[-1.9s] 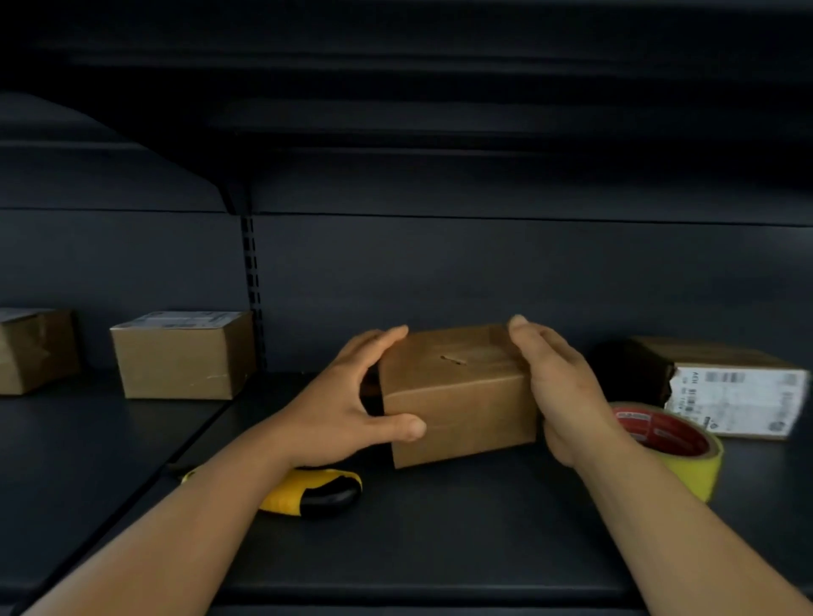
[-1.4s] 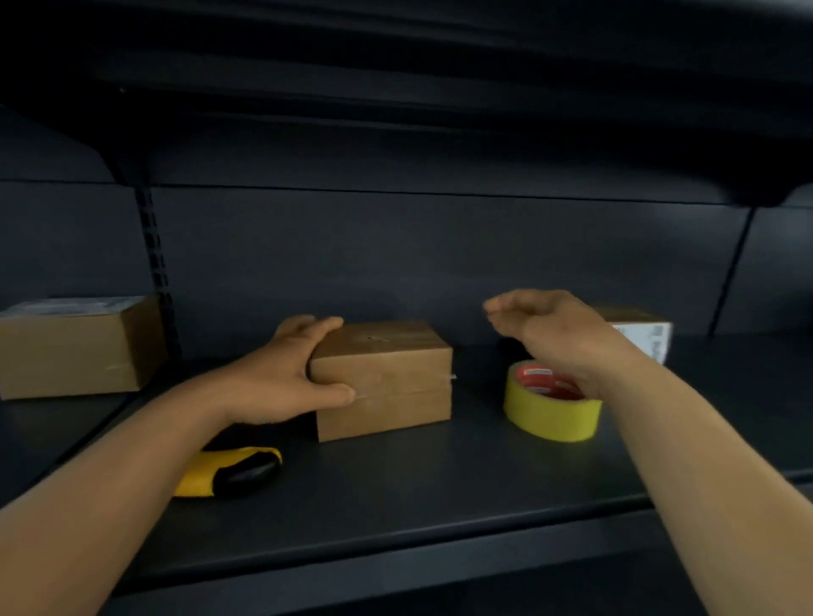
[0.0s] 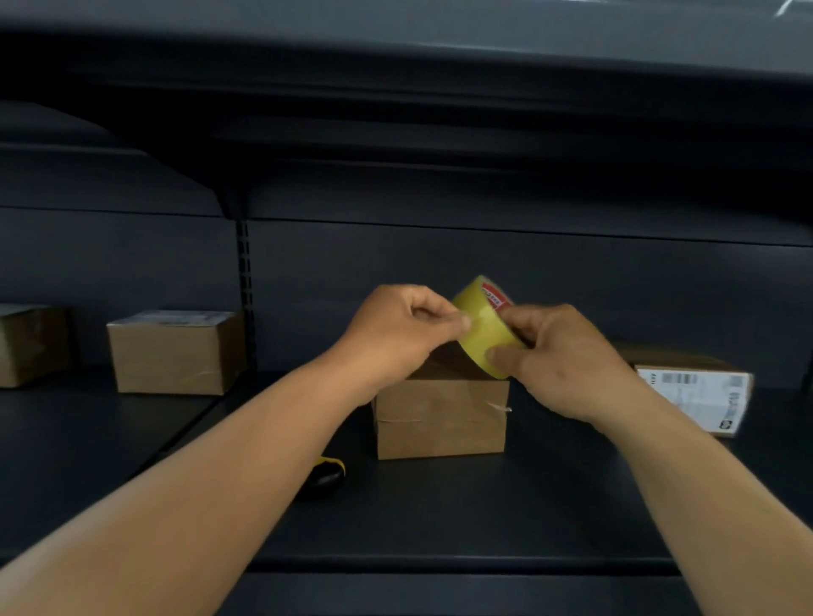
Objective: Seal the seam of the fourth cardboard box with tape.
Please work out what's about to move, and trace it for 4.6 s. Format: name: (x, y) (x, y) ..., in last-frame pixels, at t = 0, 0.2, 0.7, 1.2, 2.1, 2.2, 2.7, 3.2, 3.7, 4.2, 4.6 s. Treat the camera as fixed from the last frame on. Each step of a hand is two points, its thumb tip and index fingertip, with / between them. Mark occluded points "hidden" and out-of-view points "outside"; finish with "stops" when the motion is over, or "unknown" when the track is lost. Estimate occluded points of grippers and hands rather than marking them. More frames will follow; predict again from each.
yellow tape roll: (486, 326) (478, 318) (459, 298) (469, 270) (531, 322) (527, 324) (524, 332) stops
left hand: (473, 318)/(465, 318) (466, 298)/(459, 302) (407, 244)/(400, 263) (424, 275)/(417, 283) (400, 328)/(393, 343) (401, 333)/(391, 347) (400, 343)/(393, 357) (404, 349)/(384, 357) (460, 402)/(450, 348) (445, 408)/(480, 350) (464, 422)/(466, 343)
right hand: (482, 345)/(476, 307) (467, 329)/(462, 294) (434, 327)/(465, 270) (456, 293)/(469, 263) (517, 297)/(513, 265) (512, 298)/(507, 267) (505, 306)/(493, 277) (503, 310)/(489, 283) (500, 307)/(485, 280) (500, 306)/(489, 285) (502, 308)/(488, 286)

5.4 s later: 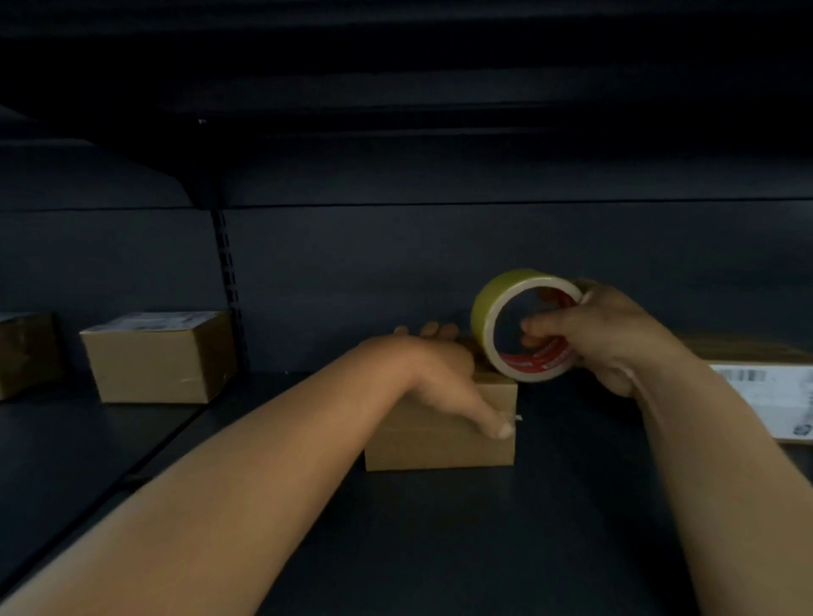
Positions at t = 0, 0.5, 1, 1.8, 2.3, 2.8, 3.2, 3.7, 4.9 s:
small cardboard box with label: (440, 413) (438, 411) (413, 371) (432, 387) (410, 384) (393, 388) (393, 388) (389, 389) (406, 399)
yellow tape roll: (528, 325) (527, 324) (523, 296) (491, 266) (498, 314) (507, 307) (512, 292) (492, 322) (527, 347)
left hand: (511, 426)/(472, 349) (512, 425)/(474, 354) (457, 365)/(416, 264) (467, 358)/(443, 284) (417, 354)/(398, 283) (411, 373)/(393, 281) (409, 378)/(400, 295) (442, 371)/(421, 290) (377, 417)/(372, 351)
right hand: (514, 328)/(528, 303) (514, 350)/(518, 322) (524, 292)/(522, 273) (503, 261)/(486, 283) (505, 302)/(498, 305) (518, 292)/(509, 293) (530, 271)/(518, 269) (504, 305)/(498, 307) (536, 316)/(499, 294)

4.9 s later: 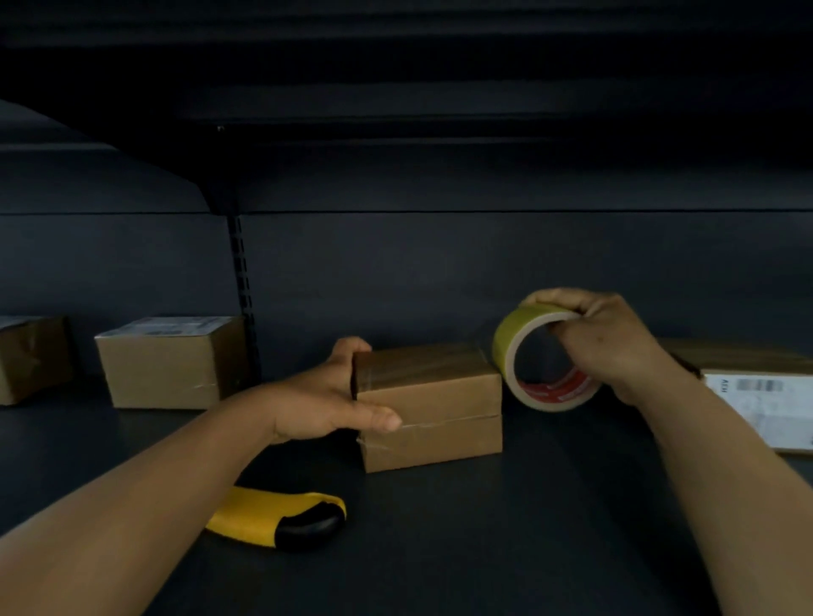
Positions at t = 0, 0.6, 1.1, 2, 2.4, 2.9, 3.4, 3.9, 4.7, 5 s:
yellow tape roll: (547, 357) (545, 378) (541, 380) (554, 404) (553, 404) (516, 402) stops
yellow and black utility knife: (254, 517) (254, 517) (254, 517) (254, 517) (254, 517) (254, 517) (329, 504) (359, 503) (612, 458) (623, 473)
left hand: (400, 426)/(389, 359) (403, 433)/(390, 364) (497, 421)/(484, 331) (502, 367)/(491, 375) (498, 373)/(514, 361) (486, 369)/(516, 360) (475, 360)/(512, 350) (479, 360)/(513, 350) (472, 363)/(509, 354) (477, 361)/(519, 339)
right hand: (554, 326)/(519, 303) (543, 342)/(517, 332) (543, 352)/(509, 345) (555, 374)/(521, 369) (532, 405)/(527, 351) (342, 489)/(322, 456) (360, 455)/(325, 430) (338, 535)/(318, 443) (545, 392)/(513, 336) (576, 454)/(507, 351)

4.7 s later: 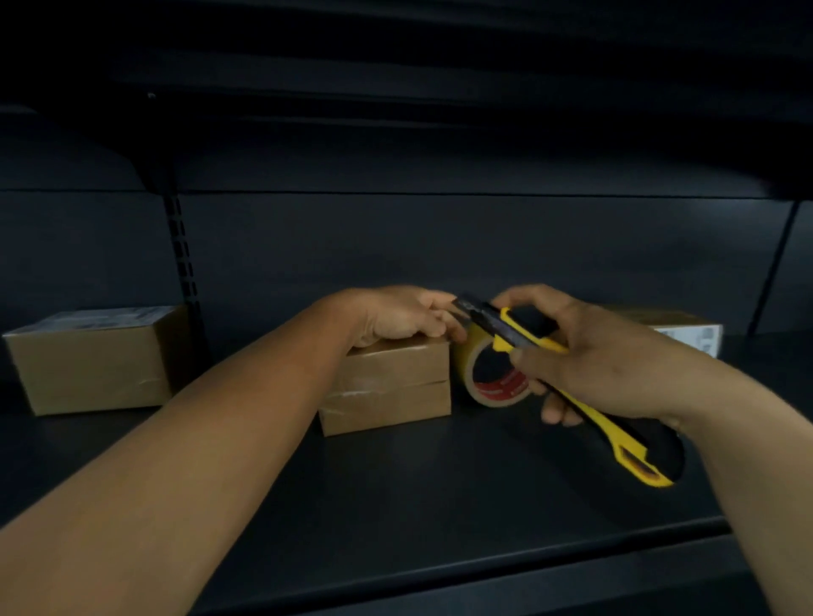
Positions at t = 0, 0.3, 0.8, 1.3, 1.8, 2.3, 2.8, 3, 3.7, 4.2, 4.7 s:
yellow tape roll: (495, 363) (495, 363) (495, 363) (495, 363) (495, 363) (483, 344) (474, 345) (478, 346) (483, 331) (494, 312) (518, 329)
yellow and black utility knife: (572, 391) (576, 406) (552, 415) (556, 400) (567, 420) (560, 409) stops
left hand: (435, 335)/(466, 325) (439, 332)/(474, 311) (437, 332)/(473, 311) (438, 333)/(474, 315) (440, 332)/(475, 318) (440, 331)/(477, 313) (439, 334)/(479, 316) (441, 335)/(477, 316) (455, 341)/(475, 273) (462, 343)/(474, 277) (467, 340)/(467, 286)
right hand: (508, 350)/(479, 303) (533, 401)/(469, 320) (512, 415)/(445, 351) (511, 405)/(484, 364) (522, 413)/(495, 387) (475, 316)/(471, 298) (450, 323)/(463, 321) (453, 316)/(470, 322) (479, 300)/(481, 312) (476, 302)/(489, 296) (510, 305)/(511, 313)

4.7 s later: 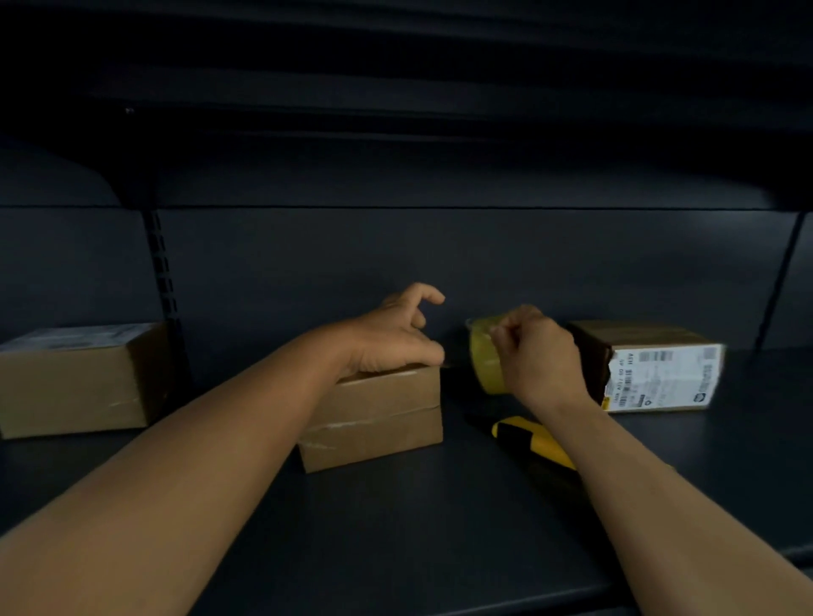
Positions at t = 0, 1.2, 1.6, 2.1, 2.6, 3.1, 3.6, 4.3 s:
small cardboard box with label: (371, 410) (363, 407) (361, 406) (361, 406) (354, 374) (354, 367) (348, 368) (347, 369)
yellow tape roll: (500, 352) (502, 379) stops
left hand: (450, 361)/(453, 303) (405, 415)/(381, 334) (387, 421)/(384, 333) (401, 348)/(398, 314) (331, 357)/(316, 329) (324, 415)/(306, 309) (321, 400)/(291, 306) (399, 319)/(372, 267)
right hand: (497, 323)/(499, 332) (434, 328)/(433, 356) (446, 356)/(437, 359) (396, 370)/(409, 404) (402, 380)/(398, 349) (394, 385)/(422, 302) (389, 360)/(383, 341) (445, 300)/(441, 315)

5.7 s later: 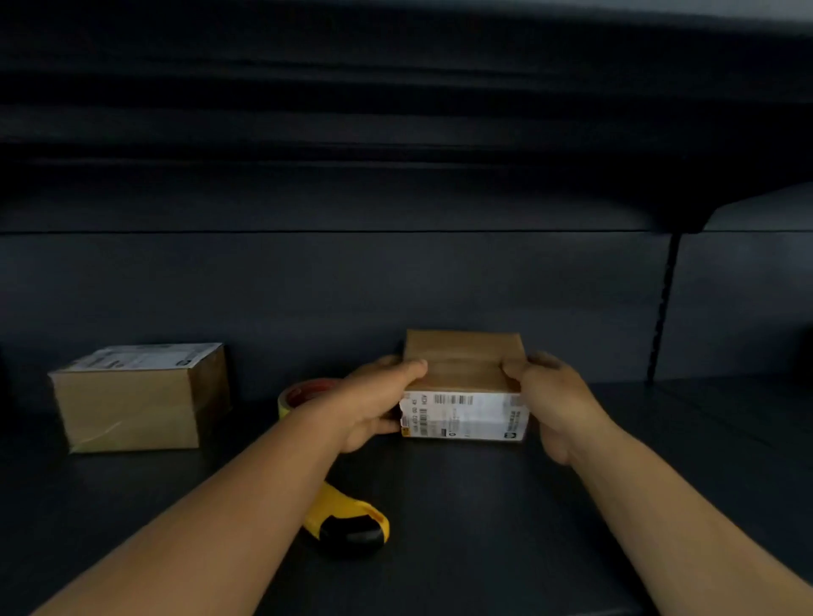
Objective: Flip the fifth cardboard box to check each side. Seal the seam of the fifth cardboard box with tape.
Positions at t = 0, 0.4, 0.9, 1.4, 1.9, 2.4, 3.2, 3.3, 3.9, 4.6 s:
yellow tape roll: (314, 405) (314, 405) (314, 405) (314, 405) (314, 405) (314, 405) (314, 405) (314, 405) (314, 405) (334, 343)
small cardboard box with torn label: (465, 385) (454, 368) (444, 372) (456, 370) (457, 370) (454, 359) (470, 420) (467, 427) (460, 426) (460, 426)
left hand: (426, 364)/(430, 369) (418, 383)/(392, 344) (408, 428)/(382, 305) (412, 422)/(400, 312) (420, 389)/(374, 307) (423, 412)/(392, 289) (446, 438)/(403, 339) (442, 446)/(393, 348) (318, 396)/(318, 354) (305, 334)/(320, 325)
right hand: (506, 360)/(510, 357) (499, 346)/(501, 336) (505, 332)/(497, 319) (505, 331)/(484, 328) (499, 353)/(507, 299) (487, 366)/(498, 298) (504, 352)/(494, 361) (503, 367)/(504, 367) (466, 330)/(462, 328) (363, 358)/(364, 305)

